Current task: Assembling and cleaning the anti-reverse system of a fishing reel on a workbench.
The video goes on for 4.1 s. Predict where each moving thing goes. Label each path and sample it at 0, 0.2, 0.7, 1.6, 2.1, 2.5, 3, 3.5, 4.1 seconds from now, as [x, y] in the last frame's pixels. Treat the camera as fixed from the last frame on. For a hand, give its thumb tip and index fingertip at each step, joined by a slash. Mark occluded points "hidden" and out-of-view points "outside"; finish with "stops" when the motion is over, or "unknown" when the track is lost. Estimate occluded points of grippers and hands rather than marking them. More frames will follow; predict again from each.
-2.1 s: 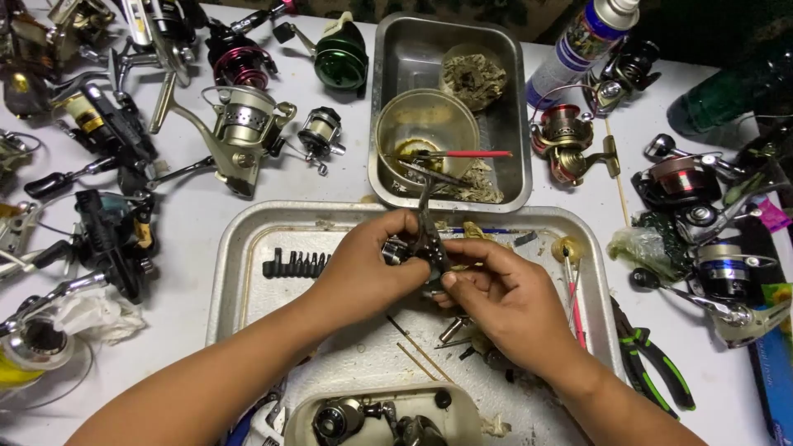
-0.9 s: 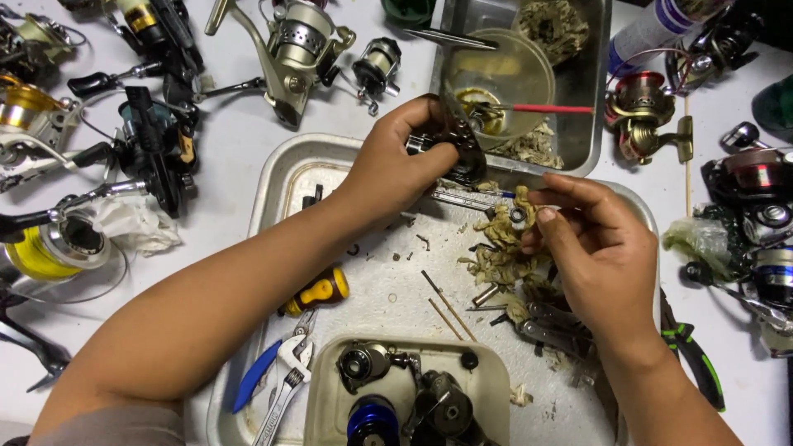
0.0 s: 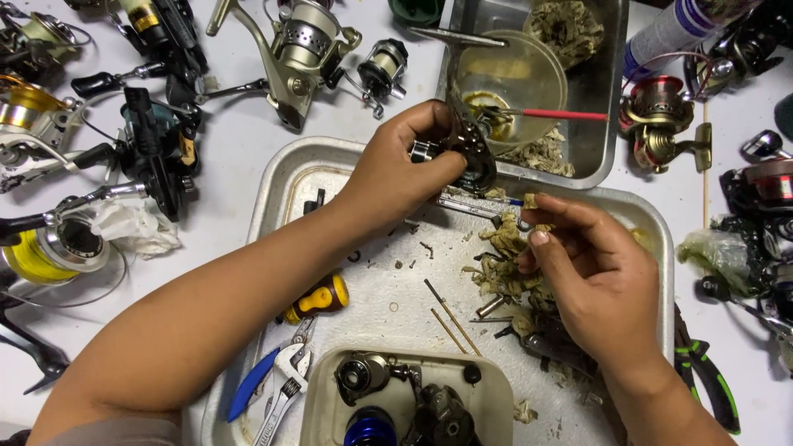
open metal fishing reel body: [466, 144] [464, 147] [467, 151] [467, 152] [500, 186] [507, 182] [515, 199] [501, 170] [500, 154]
left hand: [464, 159]/[475, 139] [461, 165]/[471, 140] [467, 171]/[480, 143] [465, 168]/[470, 147] [489, 208]/[506, 166] [510, 215]/[511, 163] [496, 204]/[536, 188] [484, 176]/[528, 171] [479, 170]/[497, 135]
right hand: [535, 239]/[537, 203] [536, 239]/[539, 203] [531, 240]/[534, 204] [532, 239]/[536, 204] [513, 234]/[519, 208] [518, 236]/[513, 211] [511, 240]/[507, 227] [495, 201]/[505, 193] [493, 189]/[499, 184]

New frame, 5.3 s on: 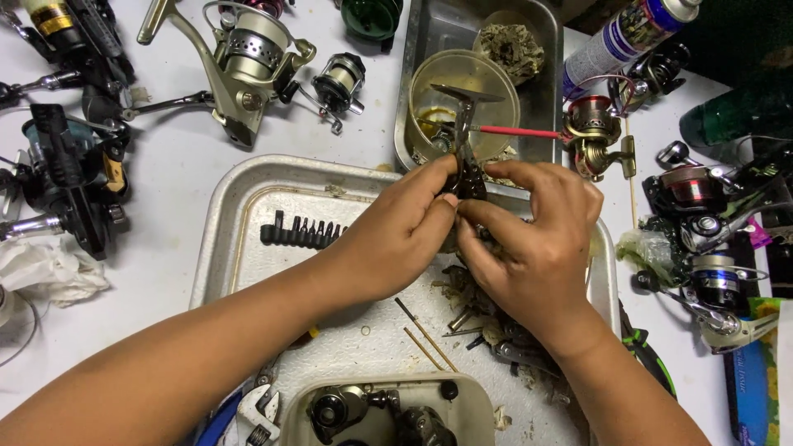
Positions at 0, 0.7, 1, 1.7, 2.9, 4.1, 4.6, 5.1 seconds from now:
open metal fishing reel body: [467, 177] [462, 193] [461, 196] [459, 199] [460, 200] [459, 202] [458, 209] [456, 214]
left hand: [453, 194]/[480, 186] [448, 190]/[484, 182] [449, 197]/[487, 191] [442, 194]/[481, 189] [445, 201]/[477, 201] [448, 200]/[480, 203] [454, 232]/[470, 195] [453, 234]/[470, 206]
right hand: [460, 214]/[464, 207] [451, 247]/[472, 206] [454, 247]/[463, 215] [453, 241]/[463, 209] [449, 245]/[456, 225] [473, 237]/[478, 224] [471, 242]/[479, 228] [467, 238]/[484, 228]

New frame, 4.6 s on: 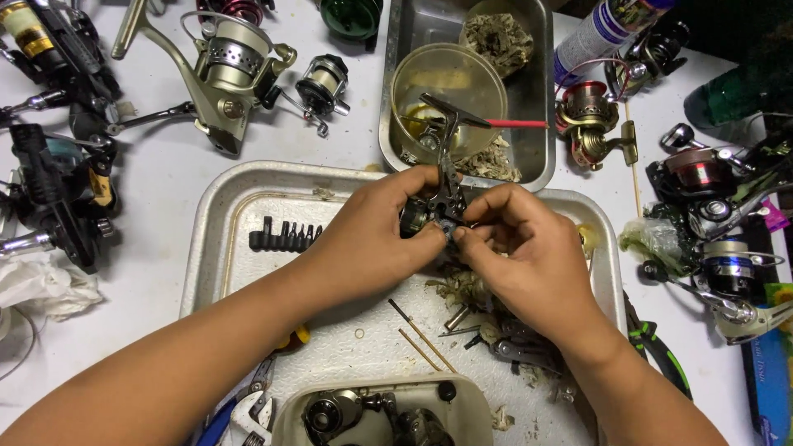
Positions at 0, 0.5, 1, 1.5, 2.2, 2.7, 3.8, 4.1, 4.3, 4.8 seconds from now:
open metal fishing reel body: [444, 204] [442, 209] [444, 189] [455, 190] [451, 188] [446, 193] [449, 189] [448, 186] [451, 193] [439, 179]
left hand: [439, 228]/[456, 189] [438, 230]/[457, 200] [435, 196]/[457, 173] [442, 214]/[456, 175] [440, 203]/[464, 177] [434, 198]/[470, 178] [437, 209]/[470, 184] [438, 202]/[463, 167] [439, 195]/[463, 164] [414, 174]/[446, 145]
right hand: [460, 237]/[467, 222] [456, 233]/[472, 222] [464, 223]/[459, 211] [462, 217]/[471, 213] [459, 216]/[465, 203] [448, 231]/[459, 211] [450, 211]/[462, 214] [451, 209]/[461, 210] [510, 185]/[522, 209] [558, 273]/[536, 217]

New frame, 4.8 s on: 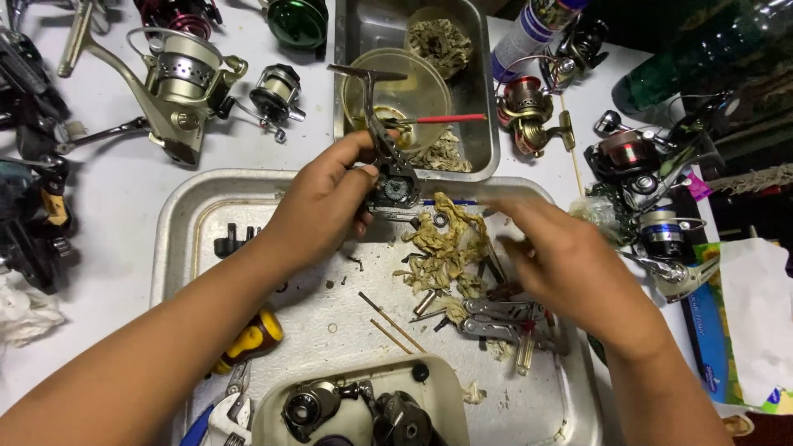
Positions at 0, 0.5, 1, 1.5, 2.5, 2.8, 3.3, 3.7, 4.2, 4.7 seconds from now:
open metal fishing reel body: [392, 173] [344, 122] [317, 107] [318, 109] [360, 194] [366, 246] [413, 271] [415, 260] stops
small red-handled brush: [439, 119] [439, 119] [439, 119] [439, 119] [439, 119] [439, 119] [439, 119] [439, 119] [450, 107] [449, 116]
left hand: [367, 170]/[396, 142] [320, 125]/[348, 97] [293, 112]/[309, 68] [297, 114]/[316, 78] [369, 231]/[372, 179] [375, 282]/[369, 217] [362, 157]/[372, 132] [374, 115]/[377, 89] [395, 112]/[391, 119] [381, 125]/[373, 130]
right hand: [508, 250]/[482, 201] [482, 224]/[465, 199] [466, 153]/[461, 135] [445, 166]/[412, 151] [457, 205]/[445, 195] [388, 244]/[371, 232] [427, 265]/[429, 272] [454, 212]/[465, 215] [441, 112]/[433, 101] [437, 118]/[434, 111]

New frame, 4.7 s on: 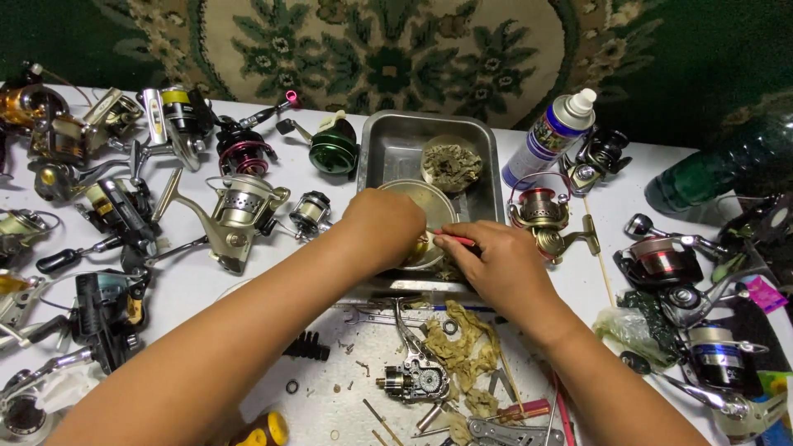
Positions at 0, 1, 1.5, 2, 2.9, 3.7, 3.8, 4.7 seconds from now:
small red-handled brush: [449, 238] [444, 221] [456, 207] [452, 220] [461, 236] [469, 230] [470, 227] [458, 235]
small round metal gear: hidden [399, 193] [400, 194] [400, 195] [402, 198] [409, 205] [409, 209] [419, 215]
left hand: [402, 230]/[394, 235] [392, 192]/[400, 183] [395, 189]/[405, 179] [407, 218]/[404, 188] [408, 223]/[406, 192] [408, 226]/[409, 190] [405, 227]/[413, 186] [412, 234]/[426, 207]
right hand: [440, 238]/[439, 230] [435, 227]/[427, 220] [460, 207]/[456, 201] [449, 220]/[451, 218] [454, 237]/[454, 234] [469, 230]/[469, 229] [471, 227]/[472, 226] [456, 234]/[455, 229]

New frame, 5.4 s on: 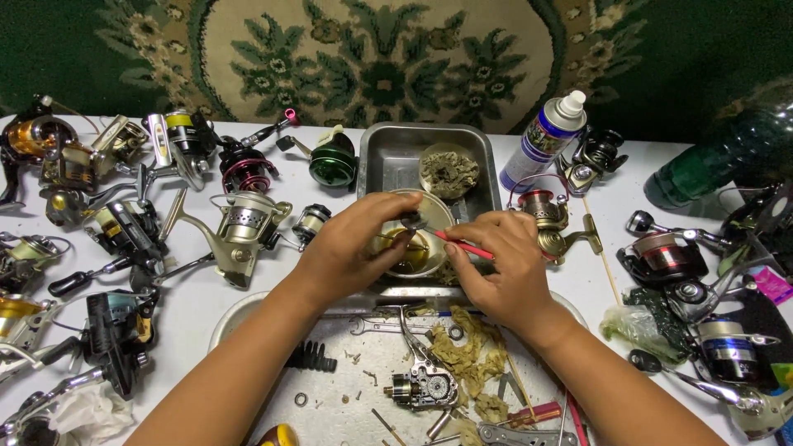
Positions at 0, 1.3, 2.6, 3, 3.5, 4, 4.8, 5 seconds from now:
small round metal gear: [411, 219] [407, 225] [396, 201] stops
left hand: [412, 239]/[422, 207] [405, 230]/[412, 217] [396, 226]/[394, 191] [401, 224]/[396, 200] stops
right hand: [451, 243]/[448, 236] [443, 248]/[446, 241] [453, 227]/[454, 226] [440, 234]/[441, 233] [444, 233]/[443, 231] [441, 242]/[438, 242] [443, 235]/[444, 234] [446, 233]/[446, 232]

